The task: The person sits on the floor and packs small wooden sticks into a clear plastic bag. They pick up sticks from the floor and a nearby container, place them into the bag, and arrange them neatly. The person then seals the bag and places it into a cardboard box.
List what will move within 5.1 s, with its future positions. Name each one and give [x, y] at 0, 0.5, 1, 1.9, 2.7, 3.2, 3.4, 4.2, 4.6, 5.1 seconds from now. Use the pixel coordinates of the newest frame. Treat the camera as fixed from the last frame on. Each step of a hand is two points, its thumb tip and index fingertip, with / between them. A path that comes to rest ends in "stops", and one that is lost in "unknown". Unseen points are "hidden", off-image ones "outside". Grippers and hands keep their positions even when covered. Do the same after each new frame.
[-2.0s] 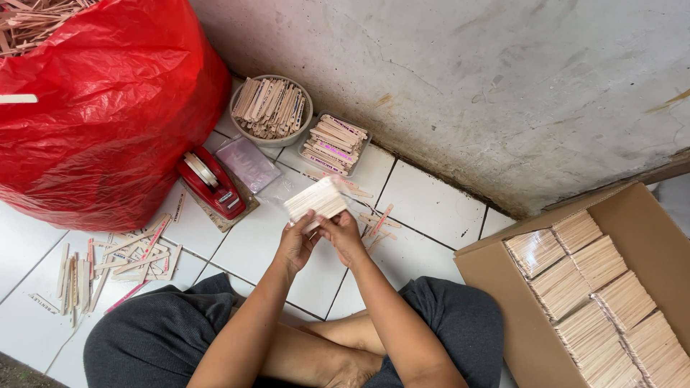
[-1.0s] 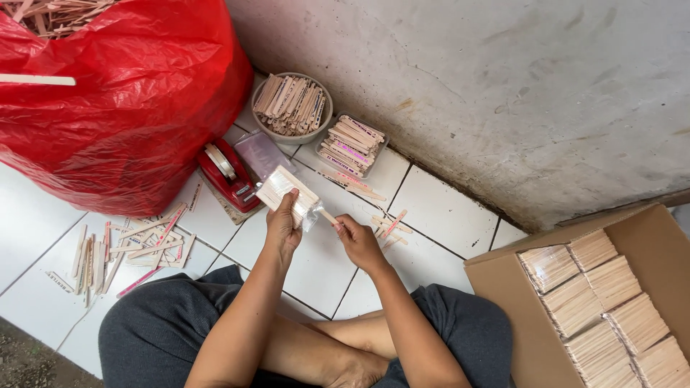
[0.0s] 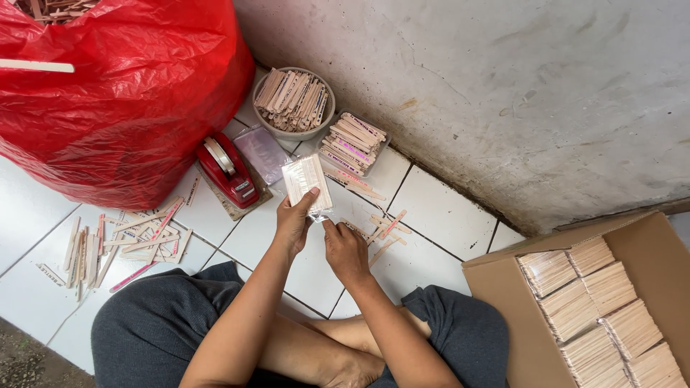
clear plastic bag of wooden sticks: [306, 184] [295, 188] stops
left hand: [321, 186]/[312, 186] [317, 189]/[308, 196] [319, 182]/[300, 194] [313, 187]/[308, 198] [316, 190]/[299, 194] [313, 189]/[298, 191] [314, 188]/[299, 192] [315, 190]/[298, 193] [319, 189]/[302, 190] [320, 188]/[304, 191]
right hand: [330, 229]/[323, 221] [334, 225]/[328, 216] [331, 226]/[326, 215] [336, 220]/[332, 209] [330, 225]/[326, 216] stops

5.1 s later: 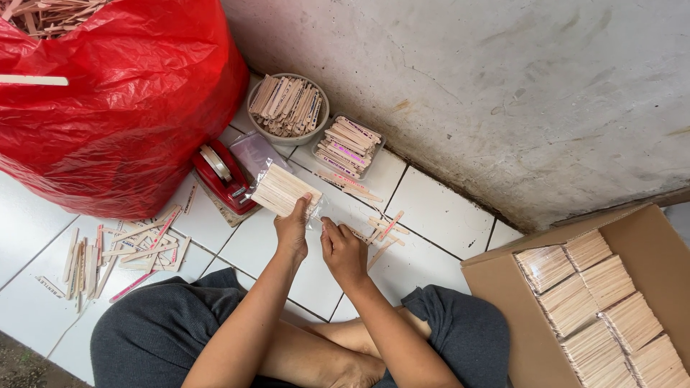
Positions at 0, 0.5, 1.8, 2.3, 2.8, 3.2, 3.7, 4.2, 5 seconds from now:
clear plastic bag of wooden sticks: [286, 192] [284, 194] [290, 191] [295, 189] [295, 186] [322, 199] [321, 200] [326, 199] [325, 208]
single flat wooden stick: hidden hidden hidden hidden [343, 221] [353, 212] [353, 214] [363, 207] [350, 214]
left hand: [315, 193]/[299, 196] [312, 193]/[300, 198] [312, 194]/[306, 201] [316, 197]/[309, 199] [302, 191]/[303, 192] [334, 209]/[330, 206] [331, 210]/[327, 214] [342, 212]/[336, 209] [333, 211]/[328, 208]
right hand: [326, 226]/[324, 219] [327, 229]/[323, 219] [329, 223]/[326, 217] [331, 221]/[329, 217] [334, 226]/[334, 228] [331, 223]/[336, 223] [326, 225]/[333, 225] [339, 216]/[346, 221] [336, 216]/[337, 218]

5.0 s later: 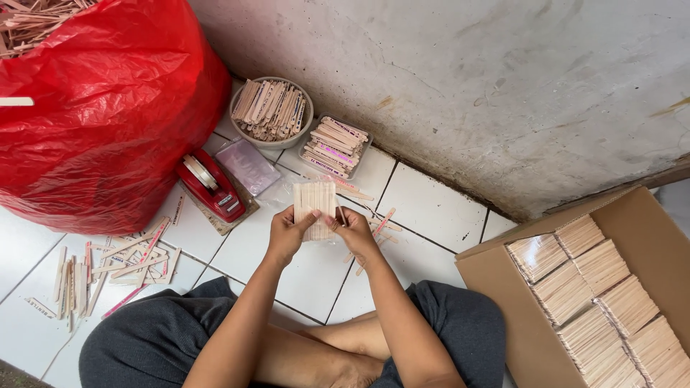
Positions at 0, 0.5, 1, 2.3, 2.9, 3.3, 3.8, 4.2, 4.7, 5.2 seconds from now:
clear plastic bag of wooden sticks: [315, 209] [330, 222] [330, 232] [300, 203] [276, 195] [275, 195] [276, 197] [278, 197] [282, 199] [284, 198]
single flat wooden stick: [341, 213] [355, 211] [356, 208] [337, 214] [308, 223] [308, 221] [306, 223] [308, 223] hidden hidden
left hand: [322, 212]/[318, 209] [323, 209]/[324, 213] [321, 206]/[322, 211] [317, 216]/[304, 218] [304, 199]/[290, 201] [302, 199]/[288, 200] [304, 202]/[288, 200] [310, 203]/[293, 200] [314, 204]/[300, 202] [315, 206]/[297, 202]
right hand: [326, 217]/[328, 218] [332, 209]/[334, 208] [333, 206]/[337, 207] [316, 228]/[320, 220] [316, 229]/[317, 231] [315, 228]/[314, 228] [311, 226]/[308, 238] [311, 229]/[316, 239] [314, 227]/[322, 236] [313, 231]/[320, 242]

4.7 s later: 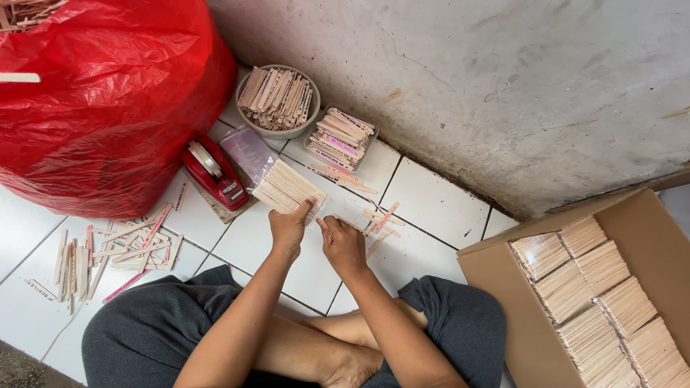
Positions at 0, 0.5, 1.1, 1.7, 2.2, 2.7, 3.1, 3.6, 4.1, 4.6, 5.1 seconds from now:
clear plastic bag of wooden sticks: [288, 191] [289, 190] [316, 205] [289, 189] [299, 187] [296, 183] [296, 182] [303, 184] [316, 191] [297, 186] [299, 179]
left hand: [320, 198]/[305, 195] [320, 199]/[302, 195] [347, 212]/[332, 208] [310, 182]/[302, 189] [312, 188]/[314, 195] [320, 191]/[315, 193] [319, 191]/[315, 192] [315, 189]/[315, 198] [315, 194]/[321, 207] [316, 191]/[314, 198] [317, 191]/[313, 187]
right hand: [319, 220]/[327, 230] [318, 225]/[324, 235] [342, 215]/[350, 208] [328, 217]/[324, 222] [330, 211]/[329, 222] [334, 208]/[332, 210] [333, 209]/[331, 211] [332, 209]/[330, 211] stops

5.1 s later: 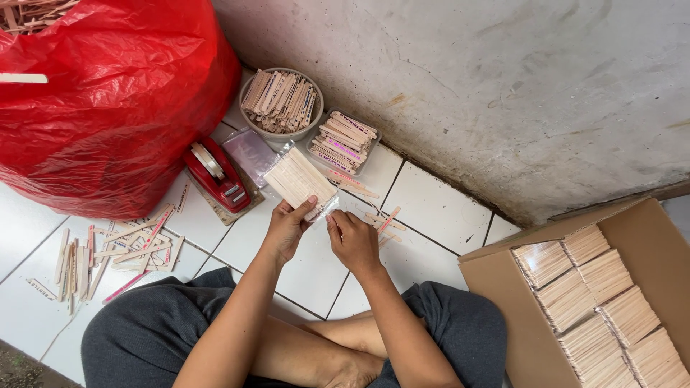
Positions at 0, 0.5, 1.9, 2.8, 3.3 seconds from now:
clear plastic bag of wooden sticks: [300, 183] [296, 185] [303, 189] [291, 190] [267, 195]
left hand: [318, 196]/[314, 191] [316, 199]/[309, 196] [323, 208]/[315, 208] [310, 198]/[300, 193] [285, 193]/[274, 197]
right hand: [329, 218]/[331, 220] [329, 217]/[331, 218] [326, 228]/[326, 232] [326, 221]/[327, 224] [357, 205]/[357, 190]

